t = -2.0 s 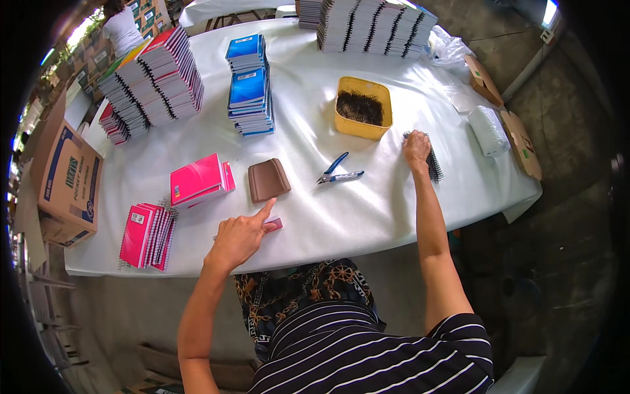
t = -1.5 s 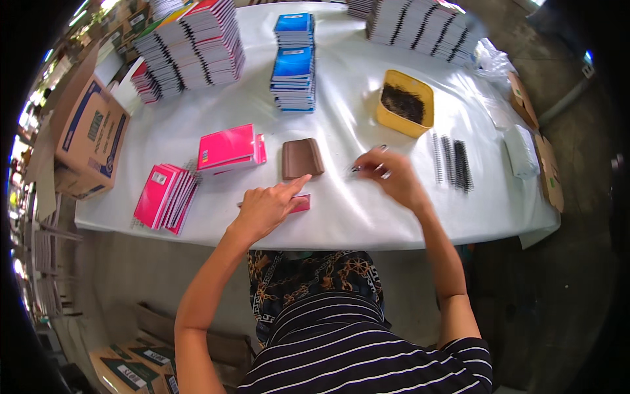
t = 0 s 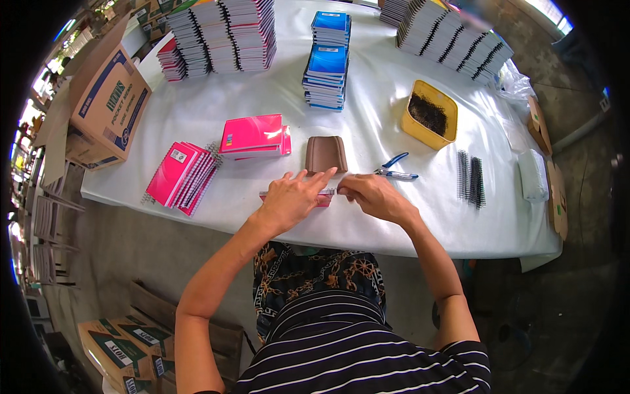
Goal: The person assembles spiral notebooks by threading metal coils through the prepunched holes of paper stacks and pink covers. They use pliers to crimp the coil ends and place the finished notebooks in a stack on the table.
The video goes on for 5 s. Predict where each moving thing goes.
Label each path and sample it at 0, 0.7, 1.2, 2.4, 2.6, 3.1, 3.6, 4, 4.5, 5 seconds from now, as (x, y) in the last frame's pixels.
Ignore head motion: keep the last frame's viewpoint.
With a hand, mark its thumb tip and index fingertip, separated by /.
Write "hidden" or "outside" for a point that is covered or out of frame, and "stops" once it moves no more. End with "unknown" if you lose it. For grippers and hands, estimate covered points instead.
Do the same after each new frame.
pink notebook: (303, 199) (303, 199) (304, 193) (306, 190) (305, 190) (298, 188) (297, 188) (299, 188) (292, 191) (290, 174)
metal spiral coil: (343, 192) (353, 195) (352, 190) (345, 177) (342, 180) (321, 179) (305, 181) (306, 179) (295, 184) (298, 173)
brown rectangular pad: (326, 155) (343, 184) (338, 173) (330, 174) (338, 167) (317, 168) (302, 170) (312, 145) stops
left hand: (325, 197)/(332, 168) (314, 202)/(316, 161) (313, 196)/(311, 169) (309, 194)/(312, 161) (310, 195)/(308, 159) (295, 183)/(290, 146) (294, 190)/(265, 141) (286, 186)/(285, 161) (283, 192)/(288, 170) (295, 191)/(286, 163)
right hand: (341, 197)/(346, 187) (361, 183)/(334, 170) (356, 182)/(336, 172) (357, 175)/(336, 166) (344, 173)/(329, 165) (336, 166)/(320, 158) (314, 171)/(301, 166) (326, 160)/(325, 140) (305, 182)/(300, 178) (356, 193)/(360, 174)

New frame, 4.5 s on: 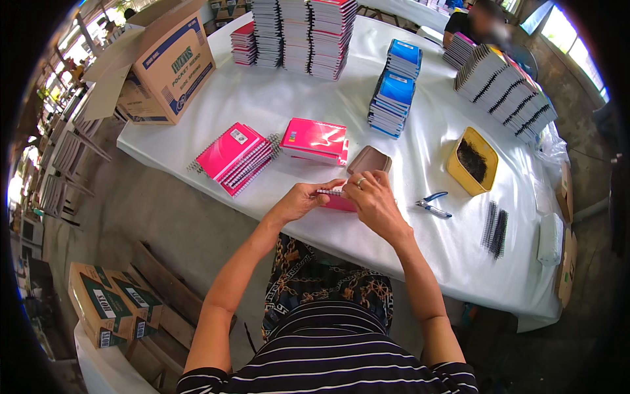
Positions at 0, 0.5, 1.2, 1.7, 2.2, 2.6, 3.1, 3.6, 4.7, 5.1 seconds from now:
pink notebook: (341, 201) (345, 184) (332, 174) (231, 142) stops
pink notebook: (314, 136) (314, 136) (314, 136) (314, 136) (351, 163) (355, 201) (351, 209) (350, 205) (344, 208) (344, 214)
metal spiral coil: (345, 195) (351, 186) (347, 179) (244, 150) stops
metal spiral coil: hidden hidden hidden hidden hidden hidden hidden (481, 203) (400, 228) (385, 239)
brown rectangular pad: (369, 163) (369, 163) (369, 163) (369, 163) (369, 163) (369, 163) (369, 163) (369, 163) (369, 163) (394, 183)
blue-handled pliers: (432, 205) (432, 205) (372, 206) (425, 198) stops
left hand: (332, 199)/(340, 180) (344, 201)/(345, 174) (329, 189)/(343, 166) (221, 179)/(226, 146) (328, 181)/(288, 131) (360, 206)/(346, 158) (357, 214)/(362, 197) (360, 208)/(368, 185) (366, 220)/(377, 198) (349, 220)/(363, 184)
right hand: (355, 195)/(352, 191) (396, 218)/(404, 201) (366, 210)/(373, 217) (345, 140)/(354, 148) (371, 172)/(376, 168) (362, 209)/(368, 198) (487, 206)/(495, 208) (467, 196)/(471, 193) (383, 203)/(384, 202) (402, 193)/(390, 179)

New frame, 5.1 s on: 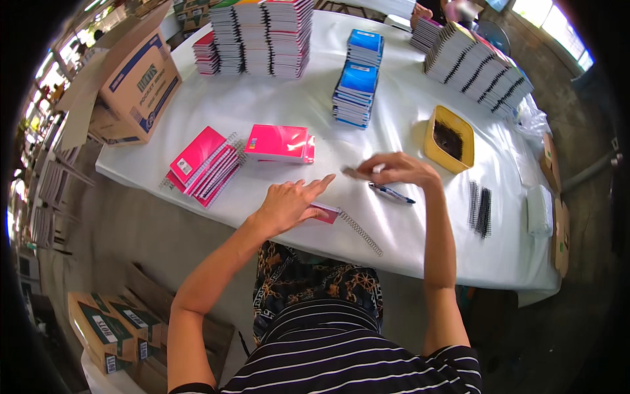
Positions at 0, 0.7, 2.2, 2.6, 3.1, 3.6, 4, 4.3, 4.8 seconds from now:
pink notebook: (313, 212) (315, 210) (312, 202) (319, 201) (310, 203) (321, 185) (320, 182) (316, 180) (204, 116)
metal spiral coil: (360, 231) (366, 216) (324, 198) (324, 197) (317, 193) (332, 189) (331, 184) (328, 181) (194, 102)
brown rectangular pad: (361, 173) (359, 197) (321, 185) (317, 185) (335, 168) stops
blue-handled pliers: (390, 189) (390, 189) (390, 189) (390, 189) (390, 189) (374, 202) (342, 217) (337, 222) (399, 189)
left hand: (321, 217)/(331, 179) (320, 212)/(326, 183) (306, 202)/(290, 150) (310, 202)/(295, 155) (303, 200)/(306, 181) (332, 209)/(326, 177) (327, 200)/(321, 172) (320, 197)/(317, 169) (170, 139)/(179, 102)
right hand: (370, 183)/(358, 171) (369, 203)/(350, 195) (332, 188)/(322, 184) (329, 188)/(324, 183) (324, 198)/(324, 185) (373, 214)/(378, 194) (344, 230)/(348, 208) (346, 217)/(338, 222) (319, 173)/(328, 131)

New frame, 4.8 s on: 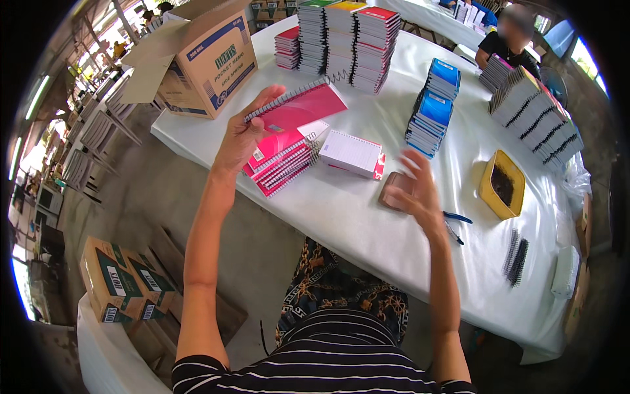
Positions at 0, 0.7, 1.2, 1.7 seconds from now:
pink notebook: (298, 108) (267, 140) stops
metal spiral coil: (296, 93) (287, 155) hidden hidden
loose pink cover with white underside: (314, 131) (307, 122) (328, 139) (348, 147)
left hand: (262, 120)/(276, 87) (261, 135)/(266, 120) (320, 133)/(316, 97) (338, 135)/(337, 101)
right hand: (392, 192)/(408, 155) (321, 118)/(325, 107) (321, 134)/(329, 117) (335, 117)/(344, 111)

